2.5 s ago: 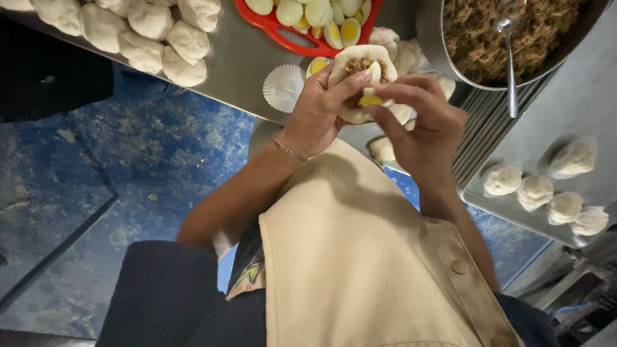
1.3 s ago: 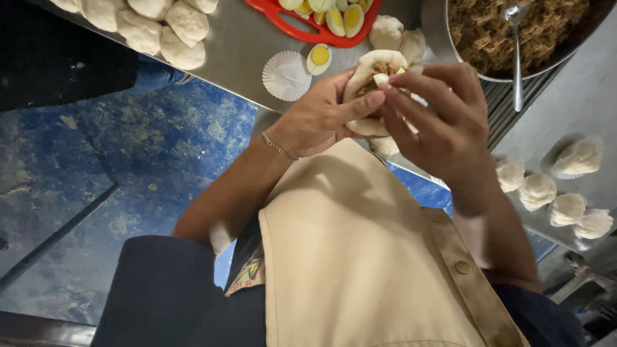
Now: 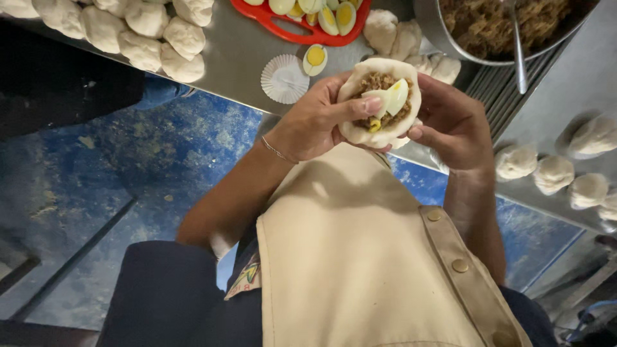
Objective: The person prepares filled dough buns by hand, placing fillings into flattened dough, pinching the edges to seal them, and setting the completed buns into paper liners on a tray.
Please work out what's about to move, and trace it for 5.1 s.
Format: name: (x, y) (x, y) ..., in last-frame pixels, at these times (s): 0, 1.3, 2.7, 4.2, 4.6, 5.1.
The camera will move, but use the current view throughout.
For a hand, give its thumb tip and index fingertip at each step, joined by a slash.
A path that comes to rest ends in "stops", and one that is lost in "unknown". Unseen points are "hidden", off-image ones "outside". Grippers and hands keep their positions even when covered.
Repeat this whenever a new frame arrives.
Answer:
filled dough bun: (379, 103) (420, 112) (408, 118) (416, 100) (411, 102) (412, 97)
boiled egg wedge: (376, 102) (424, 119) (402, 117) (406, 99) (400, 111) (408, 105)
left hand: (375, 101)/(396, 83) (429, 122)/(437, 81) (411, 130)/(418, 91) (412, 117)/(418, 81) (411, 100)/(411, 65) (411, 106)/(414, 75)
right hand: (411, 131)/(414, 80) (443, 131)/(460, 119) (419, 144)/(429, 120) (419, 122)/(432, 102) (417, 125)/(435, 73) (423, 111)/(429, 92)

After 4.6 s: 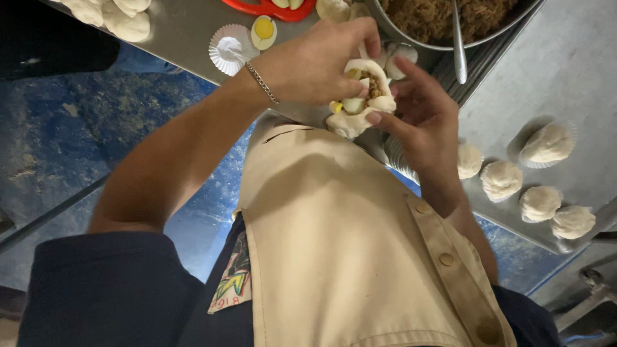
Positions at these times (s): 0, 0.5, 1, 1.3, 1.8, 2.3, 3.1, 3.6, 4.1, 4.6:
boiled egg wedge: (356, 99) (363, 92) (361, 91) (356, 100) (359, 93) (362, 84) (348, 84) (358, 88) hidden hidden
left hand: (367, 88)/(371, 51) (365, 94)/(370, 60) (366, 76)/(377, 44) (366, 86)/(362, 60) (372, 91)/(373, 70) (354, 72)/(376, 41) (365, 100)/(373, 53) (369, 104)/(380, 53) (367, 89)/(381, 44) (370, 80)/(368, 72)
right hand: (371, 116)/(393, 63) (380, 103)/(388, 85) (379, 104)/(391, 91) (369, 116)/(390, 77) (369, 114)/(394, 71) (380, 102)/(396, 90) (382, 112)/(387, 92) (387, 111)/(400, 96) (384, 102)/(396, 87) (376, 106)/(391, 90)

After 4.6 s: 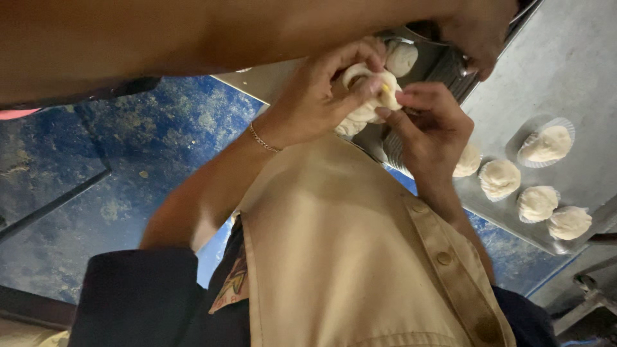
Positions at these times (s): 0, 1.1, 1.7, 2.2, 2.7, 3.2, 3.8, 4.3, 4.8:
filled dough bun: (371, 93) (365, 109) (368, 109) (367, 100) (373, 91) (379, 93) (375, 98) (369, 102) (374, 101)
left hand: (376, 85)/(374, 76) (370, 113)/(370, 78) (375, 116)/(380, 93) (376, 114)/(383, 76) (361, 98)/(372, 46) (363, 64)/(392, 74) (362, 64)/(385, 77) (359, 58)/(382, 68) (366, 57)/(388, 70)
right hand: (381, 110)/(397, 95) (373, 138)/(383, 91) (380, 130)/(394, 94) (372, 121)/(392, 94) (380, 113)/(396, 102) (379, 122)/(400, 100) (377, 123)/(395, 89) (372, 132)/(387, 100) (368, 129)/(388, 85)

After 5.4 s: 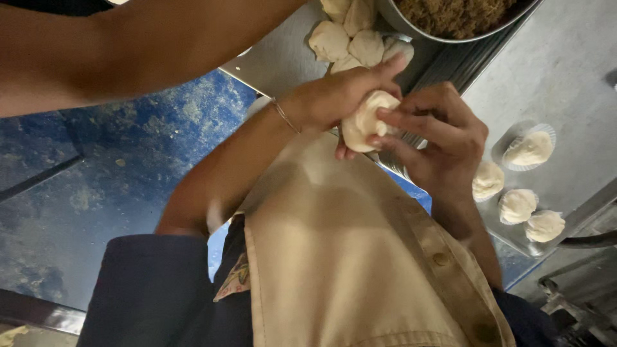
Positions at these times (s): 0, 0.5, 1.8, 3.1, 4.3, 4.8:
filled dough bun: (369, 120) (385, 121) (361, 131) (329, 100) hidden outside
white paper liner: (249, 35) (249, 35) (249, 35) hidden hidden outside
left hand: (396, 58)/(403, 112) (399, 72)/(395, 135) (397, 109)/(364, 141) (325, 61)/(345, 81) outside outside
right hand: (367, 138)/(387, 110) (387, 151)/(404, 131) (370, 150)/(376, 104) (338, 113)/(366, 52) outside outside

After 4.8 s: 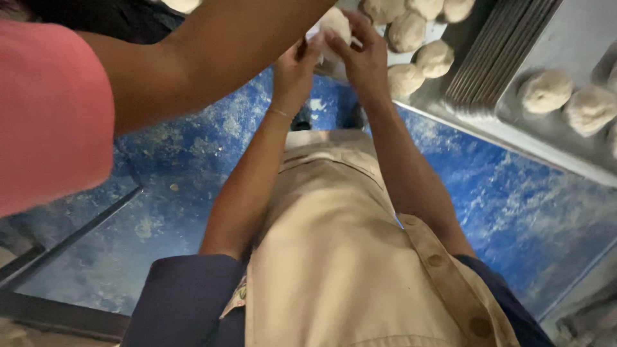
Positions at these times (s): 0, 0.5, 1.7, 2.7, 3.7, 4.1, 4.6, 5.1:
filled dough bun: (334, 29) (402, 47) (471, 121) outside (611, 156) (606, 89) stops
white paper liner: (315, 35) (391, 45) (451, 118) outside (600, 156) (599, 94) stops
left hand: (317, 37)/(317, 36) outside (422, 69)/(451, 78) (566, 120)/(553, 76) (513, 133)/(541, 98) (524, 139)/(555, 108) (450, 107)/(449, 67) outside
right hand: (329, 29)/(336, 6) (417, 36)/(400, 27) (432, 139)/(461, 94) outside (517, 150)/(574, 115) (531, 158)/(554, 129) (576, 150)/(586, 158) (556, 98)/(577, 101)

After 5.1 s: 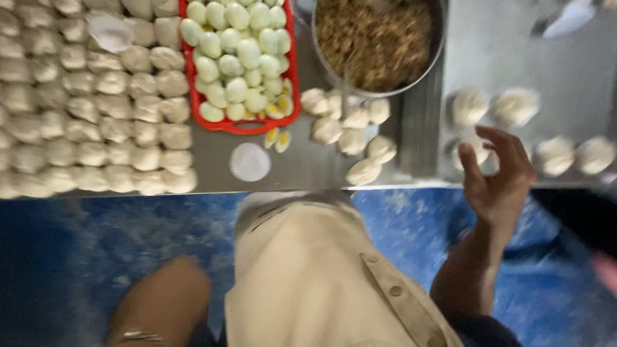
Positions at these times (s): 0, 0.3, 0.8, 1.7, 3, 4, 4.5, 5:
piece of raw dough: (326, 130) (326, 130) (326, 130) (326, 130) (209, 201) (294, 221) (290, 241) (311, 202)
left hand: (219, 160)/(205, 125) (264, 26)/(258, 1) outside (270, 209)/(267, 196) (226, 173)/(241, 178) (272, 168)/(339, 166) (266, 178)/(309, 141) (268, 168)/(321, 125)
right hand: (463, 142)/(479, 134) (466, 146)/(481, 140) (492, 161)/(501, 157) (371, 198)/(371, 180) (229, 220)/(236, 185) (283, 288)/(255, 202) (300, 244)/(277, 156) (319, 264)/(311, 153)

